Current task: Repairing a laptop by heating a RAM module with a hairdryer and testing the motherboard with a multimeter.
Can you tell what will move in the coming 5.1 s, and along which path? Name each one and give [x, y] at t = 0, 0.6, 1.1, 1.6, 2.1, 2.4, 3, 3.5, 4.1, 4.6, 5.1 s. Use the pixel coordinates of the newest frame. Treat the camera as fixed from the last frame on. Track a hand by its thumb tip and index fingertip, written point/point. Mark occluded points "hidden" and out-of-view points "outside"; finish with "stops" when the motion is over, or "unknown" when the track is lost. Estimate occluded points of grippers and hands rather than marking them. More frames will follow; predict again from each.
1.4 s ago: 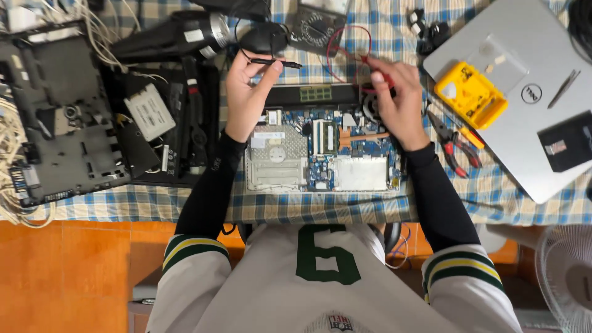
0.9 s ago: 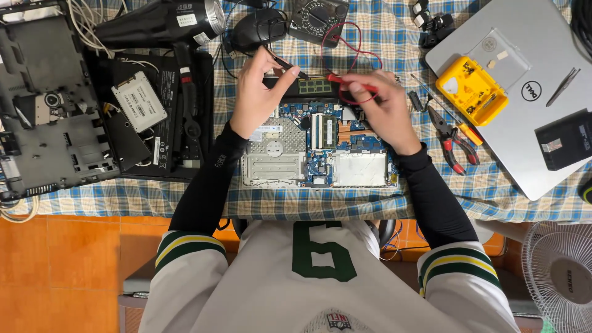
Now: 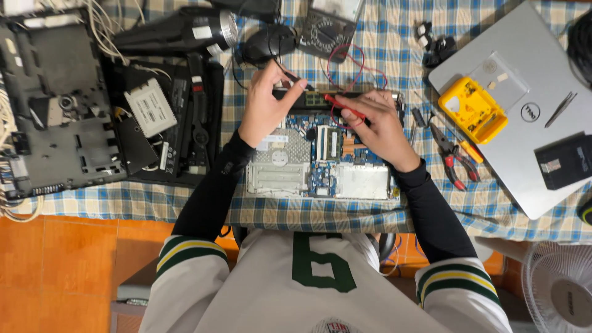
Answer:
black multimeter probe: [294, 80] [293, 80] [295, 80] [292, 80] [291, 80] [292, 81] [291, 82] [291, 82] [290, 81] [264, 57] [267, 52]
red multimeter probe: [344, 107] [346, 108] [346, 108] [345, 108] [346, 108] [346, 109] [347, 110] [354, 108] [363, 104] [448, 65] [436, 67]
left hand: [305, 83]/[293, 72] [304, 85]/[292, 76] [305, 84]/[292, 77] [302, 82]/[290, 72] [301, 82]/[290, 71] [300, 82]/[287, 75] [301, 84]/[288, 78] [301, 85]/[288, 77] [301, 84]/[286, 79] [272, 61]/[263, 50] [272, 62]/[257, 40]
right hand: [342, 116]/[338, 98] [344, 118]/[339, 99] [344, 117]/[339, 98] [344, 119]/[339, 99] [344, 119]/[340, 100] [343, 119]/[339, 100] [345, 119]/[340, 101] [351, 113]/[347, 101] [361, 106]/[358, 97] [449, 69]/[448, 55] [439, 65]/[453, 53]

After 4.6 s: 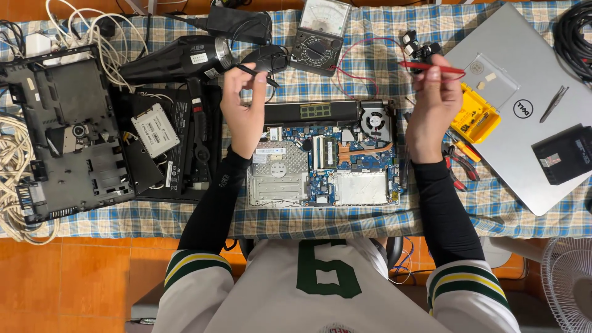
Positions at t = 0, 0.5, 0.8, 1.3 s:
black multimeter probe: [257, 74] [260, 69] [269, 70] [272, 71]
red multimeter probe: [432, 68] [420, 71] [413, 71] [398, 67]
left hand: [264, 78]/[256, 68] [265, 78]/[250, 59] [271, 81]/[251, 58] [275, 84]/[267, 68]
right hand: [432, 71]/[431, 59] [423, 68]/[435, 56] [411, 72]/[418, 61] [396, 77]/[401, 64]

